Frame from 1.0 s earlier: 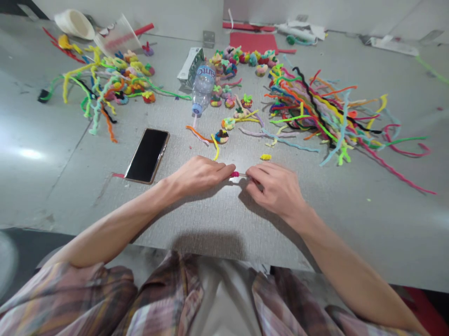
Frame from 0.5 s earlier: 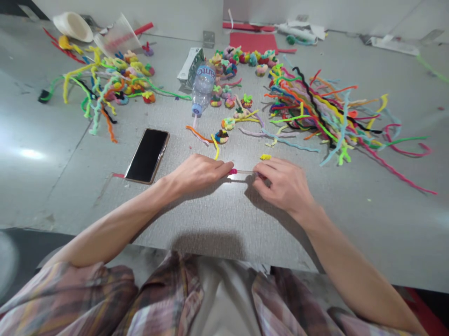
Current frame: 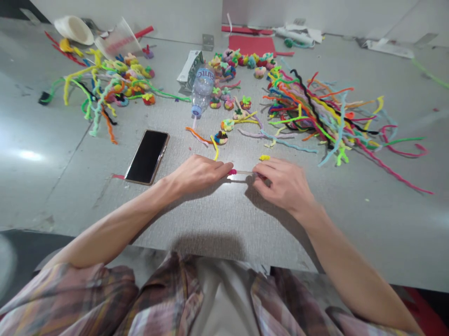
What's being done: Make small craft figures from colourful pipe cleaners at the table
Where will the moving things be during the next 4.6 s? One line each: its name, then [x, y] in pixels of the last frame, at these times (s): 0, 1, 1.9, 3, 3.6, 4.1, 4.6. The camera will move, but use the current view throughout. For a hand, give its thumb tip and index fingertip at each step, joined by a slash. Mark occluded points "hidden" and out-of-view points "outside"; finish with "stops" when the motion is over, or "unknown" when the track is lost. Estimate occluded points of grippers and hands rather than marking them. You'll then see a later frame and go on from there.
magenta pipe cleaner coil: [232, 172] [231, 170] [222, 155] [244, 163] [245, 182] [246, 182] [250, 174]
thin clear stick: [243, 172] [248, 170] [242, 157] [246, 164] [240, 179] [240, 179] [239, 171]
left hand: [224, 172]/[225, 171] [224, 171]/[224, 171] [219, 158]/[215, 159] [226, 165]/[226, 165] [233, 182]/[230, 185] [234, 183]/[231, 184] [227, 171]/[225, 174]
right hand: [257, 175]/[256, 180] [265, 172]/[265, 176] [266, 165]/[263, 162] [259, 166]/[258, 162] [242, 183]/[241, 184] [242, 184]/[242, 187] [246, 179]/[246, 174]

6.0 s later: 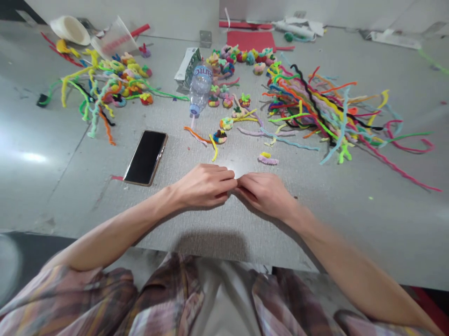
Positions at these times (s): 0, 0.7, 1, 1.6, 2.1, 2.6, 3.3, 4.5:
thin clear stick: hidden [231, 190] [231, 189] [231, 188] [230, 184] [229, 184] [235, 178] [235, 177]
left hand: [228, 188]/[226, 191] [221, 191]/[225, 194] [220, 191]/[224, 192] [220, 191]/[219, 191] [222, 187]/[219, 186] [221, 187]/[217, 185] [229, 179]/[227, 179] [225, 179]/[221, 182]
right hand: [234, 189]/[239, 192] [233, 193]/[234, 191] [234, 192]/[236, 191] [235, 191]/[237, 190] [235, 189]/[237, 189] [236, 189]/[237, 189] [240, 182]/[239, 183] [240, 182]/[240, 183]

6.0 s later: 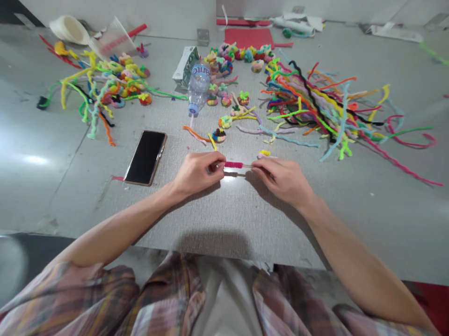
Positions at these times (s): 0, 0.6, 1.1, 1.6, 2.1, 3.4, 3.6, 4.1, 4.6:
magenta pipe cleaner coil: [233, 164] [246, 156] [280, 122] [246, 150] hidden hidden hidden hidden hidden
thin clear stick: [244, 165] [240, 156] [282, 126] [256, 154] [237, 172] stops
left hand: [220, 166]/[224, 167] [214, 159]/[217, 159] [241, 174]/[240, 175] [237, 169]/[246, 159] [227, 173]/[229, 174] [229, 173]/[225, 177] [229, 173]/[224, 176] [226, 171]/[221, 175] [224, 172]/[221, 176]
right hand: [253, 170]/[250, 171] [265, 159]/[262, 160] [295, 139]/[287, 142] [263, 159]/[260, 160] [241, 178]/[240, 178] [241, 177]/[241, 179] [242, 176]/[241, 178] stops

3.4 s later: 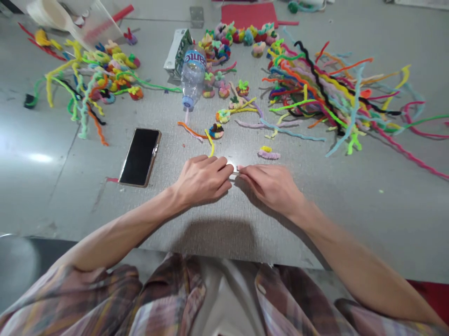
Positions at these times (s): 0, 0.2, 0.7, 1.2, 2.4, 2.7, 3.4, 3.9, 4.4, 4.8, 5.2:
thin clear stick: [235, 172] [235, 171] [234, 172] [235, 171] [237, 170] [237, 169] [239, 166] [241, 165] [243, 164] stops
left hand: [227, 173]/[223, 177] [227, 173]/[222, 176] [223, 171]/[219, 175] [222, 171]/[219, 175] [220, 171]/[218, 175] [220, 170]/[218, 175] [219, 170]/[216, 174] stops
right hand: [240, 177]/[240, 178] [241, 176]/[240, 177] [243, 175]/[242, 176] [244, 175]/[244, 177] [248, 174]/[250, 177] [250, 174]/[252, 176] [253, 172]/[258, 174] [256, 169]/[262, 172] [260, 168]/[264, 170] stops

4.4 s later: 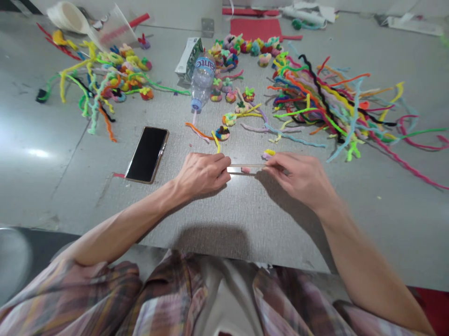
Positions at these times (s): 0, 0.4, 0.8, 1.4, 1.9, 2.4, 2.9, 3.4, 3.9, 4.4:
magenta pipe cleaner coil: hidden hidden hidden hidden hidden hidden hidden [228, 163] [227, 173] hidden
left hand: [223, 168]/[220, 172] [222, 169]/[221, 172] [222, 169]/[221, 172] [221, 168]/[221, 172] [221, 168]/[220, 172] [220, 168]/[220, 172] [220, 168]/[219, 172] [227, 167]/[227, 167] [237, 174]/[232, 173] [237, 173]/[224, 176]
right hand: [264, 169]/[268, 172] [266, 168]/[270, 171] [266, 167]/[270, 170] [269, 166]/[272, 168] [270, 165]/[273, 168] [271, 166]/[275, 168] [273, 166]/[274, 167] [277, 164]/[272, 164] [262, 172]/[261, 170] [260, 173]/[260, 174]

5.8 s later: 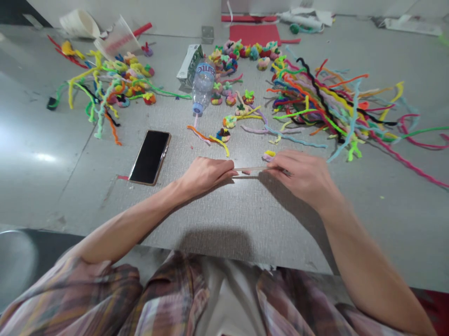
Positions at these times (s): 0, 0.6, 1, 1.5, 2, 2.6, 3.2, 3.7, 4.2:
magenta pipe cleaner coil: hidden hidden [218, 157] [219, 158] [226, 161] [228, 164] [225, 165] [229, 159] [227, 157]
thin clear stick: [252, 168] [258, 161] [314, 124] [313, 137] hidden hidden hidden hidden hidden
light blue pipe cleaner: [297, 142] [297, 142] [297, 142] [297, 142] [297, 142] [296, 141] [300, 127] [283, 144] [270, 157]
left hand: [238, 173]/[224, 176] [234, 167]/[223, 173] [227, 159]/[230, 153] [228, 160]/[232, 152] [229, 164]/[236, 154] [227, 163]/[233, 161] [231, 167]/[231, 164] [232, 163]/[232, 162] [231, 160]/[230, 159]
right hand: [267, 168]/[269, 172] [279, 160]/[280, 166] [322, 135]/[319, 133] [316, 141]/[312, 136] [303, 143]/[299, 142] [302, 147]/[298, 142] [319, 136]/[311, 133] [302, 147]/[296, 150] [290, 158]/[287, 160]

